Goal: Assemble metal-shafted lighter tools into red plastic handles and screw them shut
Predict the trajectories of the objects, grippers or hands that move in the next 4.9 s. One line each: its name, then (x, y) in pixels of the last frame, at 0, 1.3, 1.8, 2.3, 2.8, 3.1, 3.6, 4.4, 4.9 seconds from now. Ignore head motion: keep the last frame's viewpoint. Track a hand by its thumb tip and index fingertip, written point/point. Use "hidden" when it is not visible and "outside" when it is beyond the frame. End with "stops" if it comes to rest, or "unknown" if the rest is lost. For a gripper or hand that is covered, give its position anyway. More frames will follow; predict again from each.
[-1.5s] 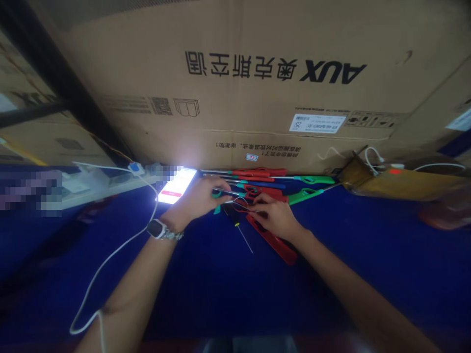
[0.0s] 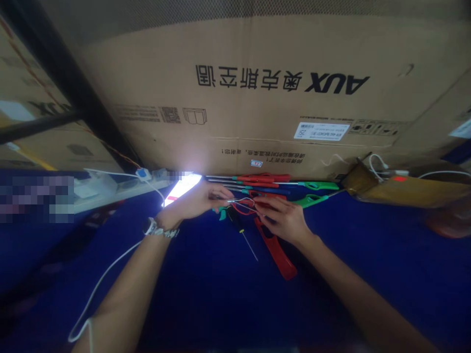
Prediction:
left hand: (231, 204)/(234, 199) (233, 211)/(233, 208) (230, 212)/(233, 207) (232, 210)/(229, 209) (232, 209)/(230, 208) (231, 208)/(230, 207) (230, 209)/(227, 208) (232, 205)/(230, 204) (233, 204)/(231, 202)

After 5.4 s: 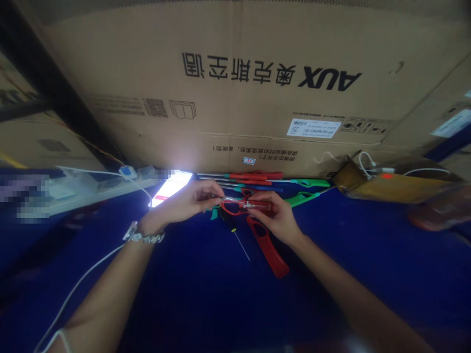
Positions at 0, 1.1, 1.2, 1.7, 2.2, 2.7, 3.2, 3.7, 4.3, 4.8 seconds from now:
metal lighter shaft with wires: (217, 197) (216, 199) (215, 200) (213, 201) (217, 199) (220, 198) (213, 199) (212, 199) (211, 205) (213, 202)
left hand: (224, 202)/(223, 200) (223, 204)/(221, 202) (223, 205)/(221, 202) (221, 208)/(219, 203) (224, 201)/(224, 206) (225, 198)/(222, 199) (220, 202)/(220, 197) (220, 202)/(220, 200) (219, 210)/(221, 206) (218, 208)/(222, 204)

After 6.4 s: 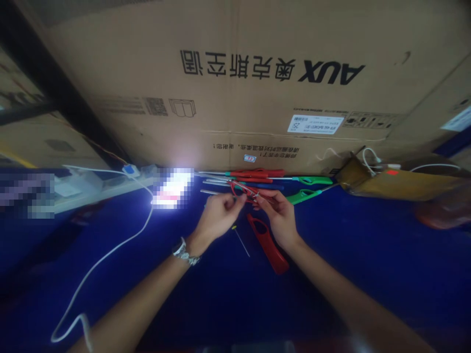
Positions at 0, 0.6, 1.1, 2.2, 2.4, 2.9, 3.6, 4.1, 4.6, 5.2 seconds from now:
metal lighter shaft with wires: (213, 193) (209, 192) (203, 181) (204, 179) (205, 178) (203, 177) (202, 177) (198, 175) (196, 170) (197, 169)
left hand: (246, 196)/(232, 212) (245, 188)/(240, 201) (223, 177)/(220, 184) (222, 181)/(219, 181) (222, 182)/(220, 180) (223, 181)/(221, 176) (222, 178)/(220, 178) (220, 175)/(218, 176) (220, 180)/(216, 179) (227, 177)/(223, 178)

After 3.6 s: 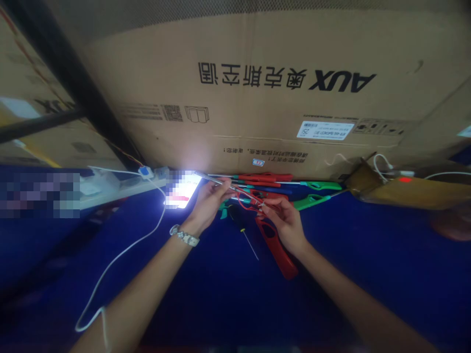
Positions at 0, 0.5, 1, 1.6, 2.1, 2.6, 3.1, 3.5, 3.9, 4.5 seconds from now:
left hand: (234, 182)/(230, 181) (232, 179)/(229, 180) (232, 183)/(228, 183) (239, 181)/(235, 182) (237, 182)/(236, 183) (236, 185)/(235, 179) (236, 185)/(236, 180) (238, 186)/(237, 190) (237, 186)/(236, 188) (233, 183)/(229, 184)
right hand: (263, 207)/(266, 204) (264, 207)/(267, 204) (264, 206)/(268, 203) (264, 206)/(267, 203) (264, 207)/(267, 203) (264, 207)/(267, 204) (265, 208)/(267, 204) (265, 207)/(267, 204) (263, 207)/(266, 201) (270, 239)/(278, 236)

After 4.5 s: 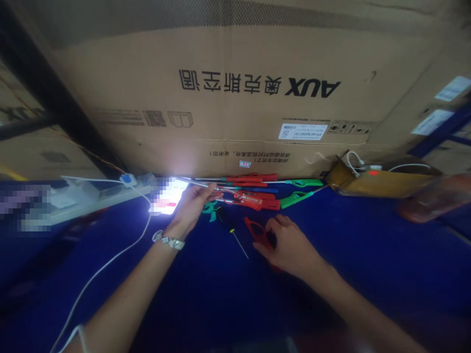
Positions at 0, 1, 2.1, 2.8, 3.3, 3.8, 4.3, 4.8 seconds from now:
metal lighter shaft with wires: (199, 183) (201, 186) (201, 186) (203, 189) (207, 187) (202, 171) (209, 165) (211, 169)
red handle half with lighter mechanism: (249, 200) (246, 204) (245, 204) (248, 208) (249, 209) (243, 208) (243, 211) (239, 218)
red handle cover half: (263, 241) (244, 202) (243, 201) (247, 206) (247, 205) (240, 205) (240, 207) (238, 215)
left hand: (220, 185)/(217, 187) (224, 187)/(222, 192) (224, 188)/(226, 192) (226, 199)/(226, 193) (227, 196)/(227, 192) (225, 186)/(231, 188) (228, 190)/(234, 187) (223, 182)/(234, 184)
right hand: (259, 238)/(267, 234) (243, 208)/(237, 194) (244, 208)/(240, 193) (245, 213)/(242, 203) (246, 212)/(243, 207) (239, 210)/(235, 206) (237, 213)/(234, 222) (235, 215)/(236, 224)

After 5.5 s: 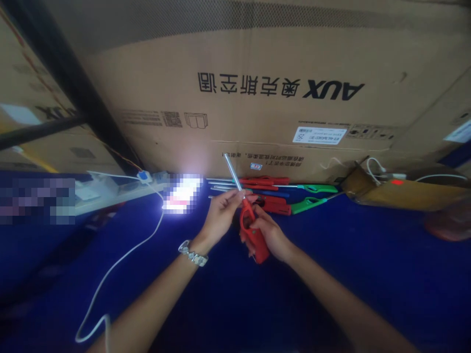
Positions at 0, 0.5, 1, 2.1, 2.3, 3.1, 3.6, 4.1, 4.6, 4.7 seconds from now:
metal lighter shaft with wires: (233, 173) (236, 176) (231, 180) (242, 176) (242, 178) (235, 180) (218, 158) (273, 198) (286, 192) (282, 196)
red handle half with lighter mechanism: (254, 233) (259, 236) (266, 219) (266, 240) (270, 242) (260, 230) (238, 216) (243, 211) stops
red handle cover half: (254, 232) (260, 236) (267, 218) (268, 239) (273, 241) (261, 231) (240, 217) (244, 211) stops
left hand: (248, 192)/(252, 191) (251, 195)/(256, 195) (255, 205)/(256, 199) (257, 207)/(259, 206) (257, 207)/(257, 208) (251, 197)/(251, 201) (236, 186)/(240, 200) (254, 215)/(251, 217) stops
right hand: (248, 222)/(246, 217) (249, 205)/(242, 213) (251, 213)/(248, 199) (258, 208)/(249, 225) (256, 209)/(251, 226) (249, 212)/(246, 214) (247, 212)/(249, 216) (258, 198)/(255, 208) (274, 190)/(269, 200) (272, 191)/(267, 200)

